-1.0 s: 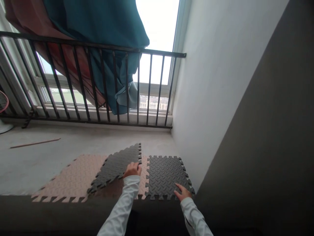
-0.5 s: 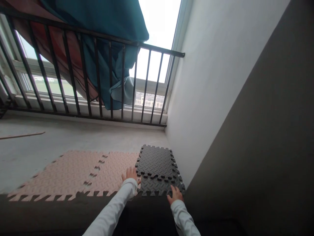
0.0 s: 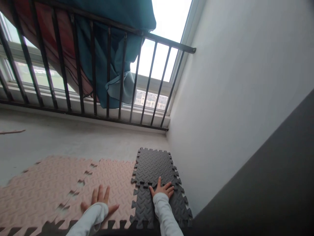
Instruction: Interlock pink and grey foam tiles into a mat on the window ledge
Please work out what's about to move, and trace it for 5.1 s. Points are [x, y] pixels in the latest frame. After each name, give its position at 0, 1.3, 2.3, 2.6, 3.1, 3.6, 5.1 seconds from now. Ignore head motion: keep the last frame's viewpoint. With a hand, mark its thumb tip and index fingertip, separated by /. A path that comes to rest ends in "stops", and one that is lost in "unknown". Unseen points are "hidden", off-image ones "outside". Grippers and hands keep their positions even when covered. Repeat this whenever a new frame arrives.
grey foam tile: [155, 166] [156, 151] stops
pink foam tile: [42, 190] [42, 190] [42, 190] [42, 190] [42, 190] [42, 190] [76, 162]
left hand: [117, 203]/[108, 188] [113, 206]/[106, 190] [113, 206]/[106, 189] [113, 205]/[107, 189] [114, 205]/[107, 189] [113, 206]/[106, 189] [101, 152]/[101, 151]
right hand: [150, 186]/[161, 178] [153, 163]/[162, 159] [144, 168]/[149, 163] [140, 168]/[145, 161] [139, 167]/[144, 161] [158, 165]/[166, 162] [159, 183]/[163, 173]

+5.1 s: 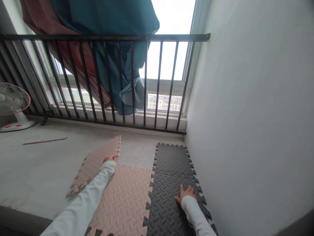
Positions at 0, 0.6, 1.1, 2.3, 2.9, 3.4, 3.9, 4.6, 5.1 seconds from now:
pink foam tile: [96, 167] [137, 154] stops
left hand: [116, 158]/[116, 156] [153, 164]/[154, 164] [154, 167]/[155, 167] [146, 171]/[144, 164] [138, 172]/[133, 165] [130, 169]/[126, 164] [127, 173]/[125, 166] [126, 175]/[125, 167] unknown

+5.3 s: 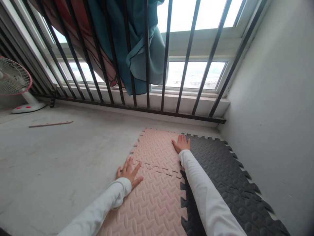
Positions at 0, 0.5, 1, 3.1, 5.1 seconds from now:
right hand: [173, 139]/[180, 135] [174, 158]/[181, 149] [153, 180]/[164, 164] outside outside

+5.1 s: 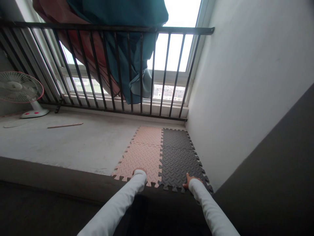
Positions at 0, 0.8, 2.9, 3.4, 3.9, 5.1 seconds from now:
pink foam tile: [148, 136] [149, 136] [132, 170] [130, 175] [141, 176] hidden
pink foam tile: hidden [139, 158] hidden hidden [100, 166] [128, 178]
right hand: [182, 188]/[188, 173] [181, 185]/[187, 173] [144, 189]/[144, 193] [143, 192]/[144, 195] [153, 192]/[156, 186] [145, 204]/[147, 199]

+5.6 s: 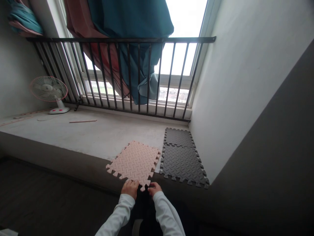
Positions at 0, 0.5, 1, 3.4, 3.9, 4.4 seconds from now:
grey foam tile: [179, 137] [179, 137] [179, 137] [174, 124] [122, 140] [115, 145]
pink foam tile: [135, 163] [135, 162] [133, 158] [120, 151] stops
left hand: [135, 187]/[138, 181] [137, 186]/[138, 175] [136, 177]/[137, 168] [160, 125]/[159, 124] [100, 147]/[98, 147] [124, 159]/[122, 158]
right hand: [147, 189]/[148, 185] [147, 189]/[148, 185] [157, 180]/[158, 173] [188, 177]/[192, 165] [188, 179]/[193, 172] [188, 185]/[192, 175]

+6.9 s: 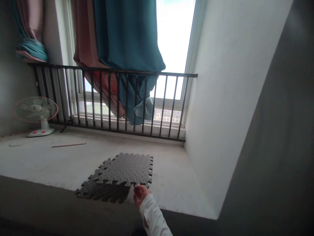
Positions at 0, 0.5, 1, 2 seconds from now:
grey foam tile: [125, 169] [113, 181] [113, 181] [109, 179]
right hand: [138, 187]/[140, 190] [170, 200]/[169, 200] [170, 211]/[171, 212] [168, 211]/[169, 213]

